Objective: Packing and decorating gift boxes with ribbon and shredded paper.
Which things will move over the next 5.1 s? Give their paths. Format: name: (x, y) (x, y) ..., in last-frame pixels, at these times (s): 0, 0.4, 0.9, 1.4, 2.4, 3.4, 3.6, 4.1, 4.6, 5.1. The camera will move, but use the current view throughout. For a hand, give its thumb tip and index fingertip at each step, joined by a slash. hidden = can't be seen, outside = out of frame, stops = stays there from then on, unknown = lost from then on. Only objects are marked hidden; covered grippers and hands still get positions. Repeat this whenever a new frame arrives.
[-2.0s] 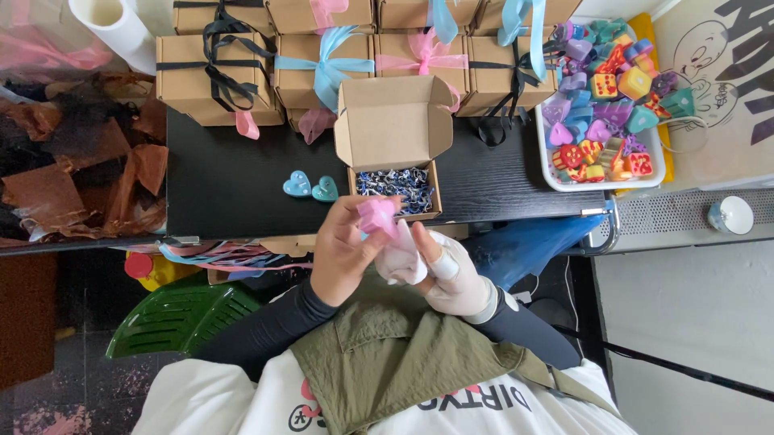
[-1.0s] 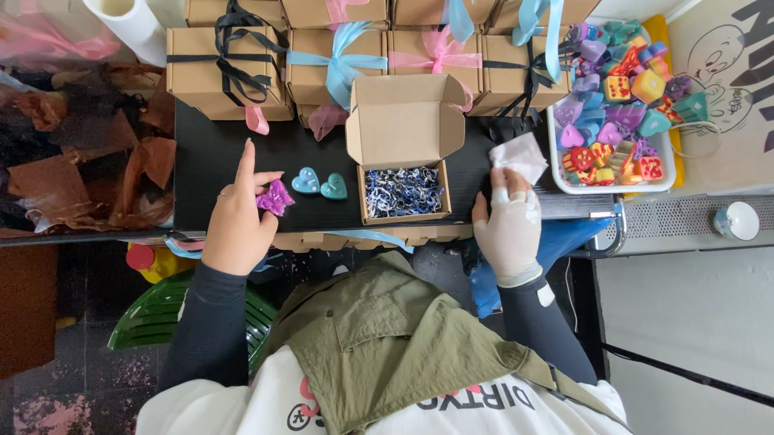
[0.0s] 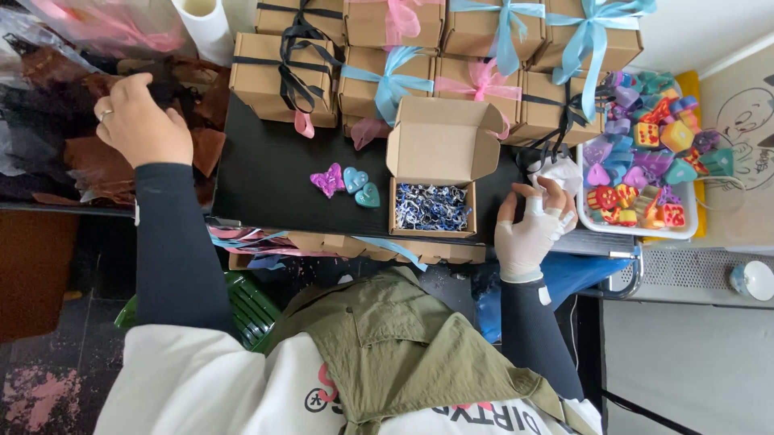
white wipe cloth: (559, 176) (526, 179) stops
pale gray organza pouch: hidden hidden outside outside outside outside outside (51, 83) (193, 121) (366, 229)
left hand: (156, 109)/(152, 86) (166, 115)/(162, 105) (159, 87)/(161, 61) (186, 103)/(164, 89) (184, 82)/(159, 70) outside outside (117, 115)/(106, 96) (195, 137)/(184, 136) (342, 235)/(349, 221)
right hand: (511, 196)/(516, 188) (513, 193)/(514, 187) (493, 205)/(493, 205) (423, 219)/(447, 208) (430, 215)/(446, 203) (436, 208)/(446, 197) (435, 209)/(445, 198) (439, 208)/(448, 198) (451, 219)/(454, 223) (366, 236)/(380, 231)

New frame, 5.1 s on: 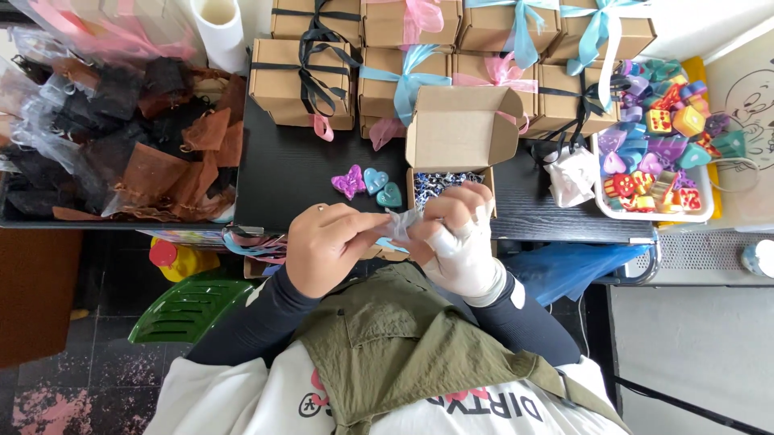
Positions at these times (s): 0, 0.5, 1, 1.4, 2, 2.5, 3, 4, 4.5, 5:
purple butterfly-shaped soap: (350, 182) (350, 182) (350, 182) (350, 182) (324, 180) (361, 198) (409, 230) (451, 225) (440, 228) (458, 248)
pale gray organza pouch: (400, 226) (399, 236) (392, 276) (316, 241) (296, 229) (322, 221) (375, 230) (417, 225) (423, 228) (438, 248)
left hand: (373, 233)/(382, 218) (378, 259)/(371, 227) (403, 322)/(404, 289) (340, 246)/(323, 229) (312, 223)/(293, 214) (337, 223)/(316, 201) (372, 229)/(369, 208) (434, 250)/(412, 203) (444, 257)/(428, 220) (436, 284)/(434, 234)
right hand: (395, 234)/(413, 227) (418, 262)/(444, 259) (402, 297)/(401, 282) (355, 220)/(356, 167) (340, 193)/(332, 163) (374, 219)/(374, 179) (397, 262)/(410, 214) (423, 266)/(441, 211) (413, 255)/(433, 250) (446, 270)/(462, 250)

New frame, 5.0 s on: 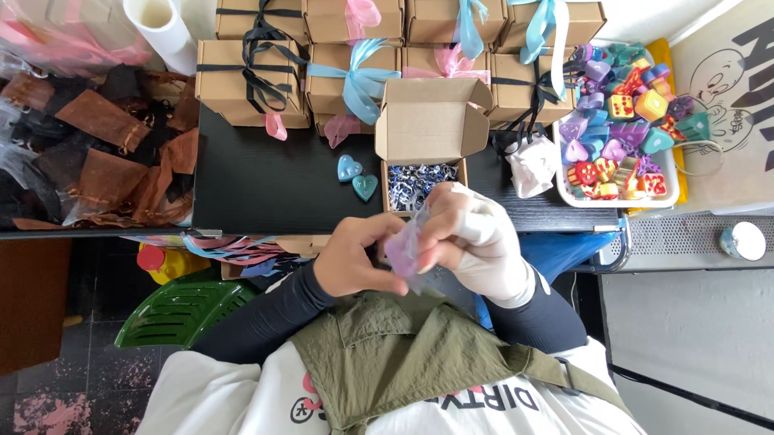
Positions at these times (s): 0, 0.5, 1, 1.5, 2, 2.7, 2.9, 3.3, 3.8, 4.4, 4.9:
purple butterfly-shaped soap: (402, 251) (400, 282) (407, 265) (411, 261) (428, 257) (407, 236) (412, 240) (428, 177) (401, 176) stops
pale gray organza pouch: (405, 248) (404, 272) (405, 251) (411, 260) (426, 252) (410, 234) (412, 237) (430, 178) (403, 176) stops
left hand: (409, 284)/(405, 233) (398, 273)/(400, 263) (412, 265)/(410, 261) (386, 251)/(398, 246) (360, 207)/(397, 221) (383, 223)/(401, 231) (402, 232)/(392, 240) (409, 224)/(393, 198) (384, 218)/(393, 212) (351, 189)/(334, 159) (347, 184)/(351, 153)
right hand: (411, 270)/(426, 249) (433, 304)/(435, 284) (421, 254)/(416, 231) (426, 255)/(433, 250) (509, 258)/(480, 263) (487, 251)/(471, 258) (432, 254)/(433, 211) (433, 183)/(443, 168) (400, 178)/(416, 160) (422, 178)/(427, 168) (412, 187)/(426, 160)

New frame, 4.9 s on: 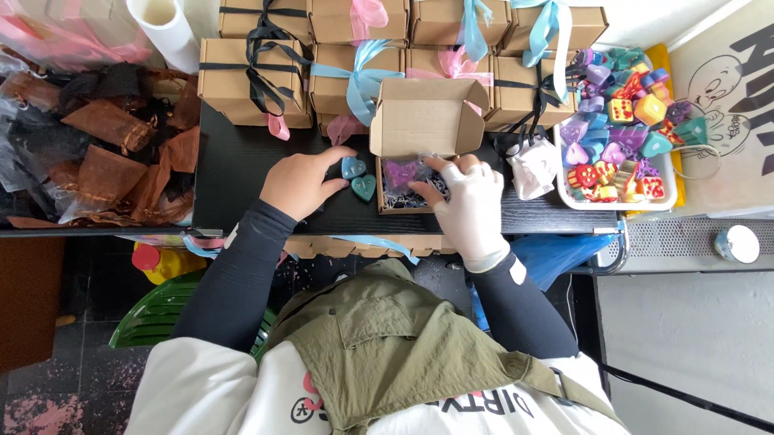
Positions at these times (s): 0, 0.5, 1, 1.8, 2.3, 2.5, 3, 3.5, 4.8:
blue heart-shaped soap: (352, 167) (364, 203) (402, 226) (407, 256) (398, 245) (411, 250) (420, 294) (435, 287) (387, 234)
black organza pouch: hidden hidden hidden (355, 192) (379, 205) (379, 216) (377, 268) (395, 271) (384, 235)
left hand: (347, 184)/(352, 153) (358, 224)/(350, 179) (394, 253)/(385, 194) (345, 183)/(341, 178) (364, 201)/(347, 204) (375, 217)/(364, 197) (346, 199)/(410, 227) (398, 315)/(416, 280) (402, 252)/(396, 223)
right hand: (412, 188)/(427, 162) (422, 205)/(409, 187) (406, 249)/(391, 198) (407, 283)/(394, 239) (398, 272)/(388, 227) (413, 273)/(400, 231) (434, 305)/(397, 283) (451, 302)/(410, 282) (390, 282)/(406, 253)

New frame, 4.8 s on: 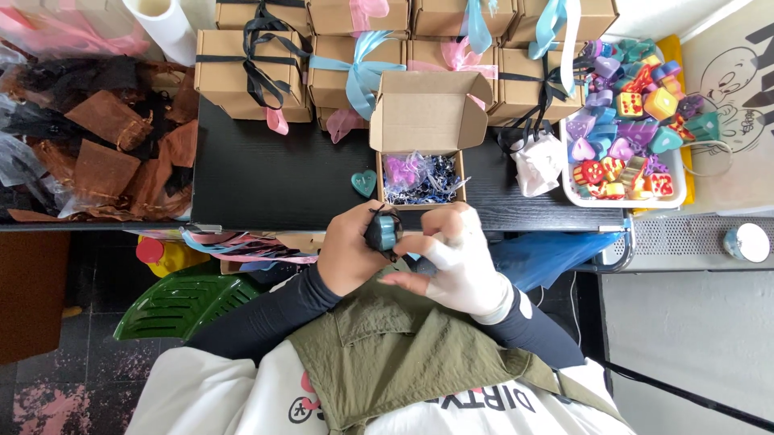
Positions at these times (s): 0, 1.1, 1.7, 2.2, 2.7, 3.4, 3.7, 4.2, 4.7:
blue heart-shaped soap: (385, 231) (371, 254) (399, 247) (450, 175) (435, 177) (432, 170) stops
teal heart-shaped soap: (364, 182) (364, 182) (364, 182) (364, 182) (364, 182) (364, 182) (361, 181) (384, 217) (416, 247)
black organza pouch: (382, 231) (381, 250) (412, 238) (459, 168) (432, 163) stops
left hand: (401, 248)/(395, 219) (367, 205)/(395, 213) (386, 191)/(401, 201) (406, 208)/(402, 199) (396, 212)/(395, 209) (366, 212)/(346, 159) (365, 201)/(355, 169) (383, 238)/(381, 190) (340, 210)/(321, 142)
right hand: (389, 279)/(404, 250) (418, 263)/(431, 243) (393, 251)/(402, 221) (458, 162)/(472, 142) (428, 170)/(432, 147) (424, 189)/(442, 162) (425, 179)/(442, 156) (417, 225)/(399, 185) (417, 269)/(407, 227)

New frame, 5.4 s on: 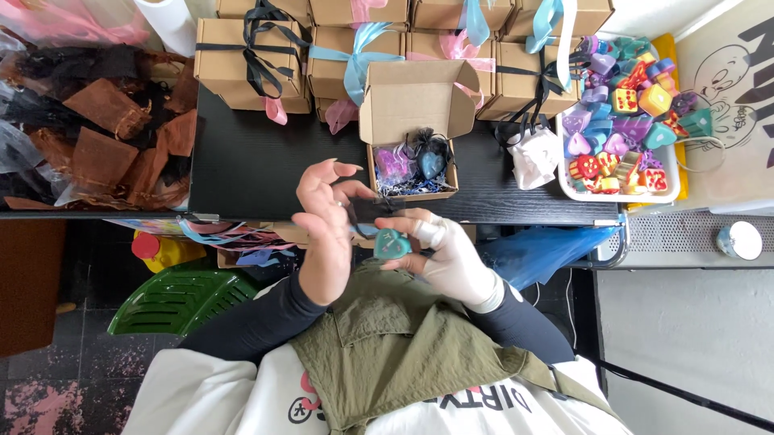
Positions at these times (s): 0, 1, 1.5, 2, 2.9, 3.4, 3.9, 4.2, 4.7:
teal heart-shaped soap: (391, 245) (426, 294) (438, 286) (436, 247) (394, 242) (377, 253) (381, 243) (400, 212) (424, 188)
black organza pouch: (366, 215) (374, 277) (395, 265) (406, 239) (397, 236) (386, 247) (392, 241) (408, 206) (420, 182)
left hand: (288, 219)/(321, 160) (375, 218)/(391, 236) (395, 304)/(427, 241) (402, 258)/(410, 219) (418, 265)/(407, 222) (387, 205)/(399, 217) (368, 184)/(383, 191) (359, 184)/(371, 182) (392, 206)/(386, 200)
right hand: (386, 271)/(379, 225) (434, 322)/(406, 288) (447, 295)/(419, 282) (427, 277)/(445, 227) (410, 272)/(422, 251) (410, 279)/(422, 254) (391, 284)/(396, 226) (410, 212)/(409, 195) (420, 176)/(428, 158)

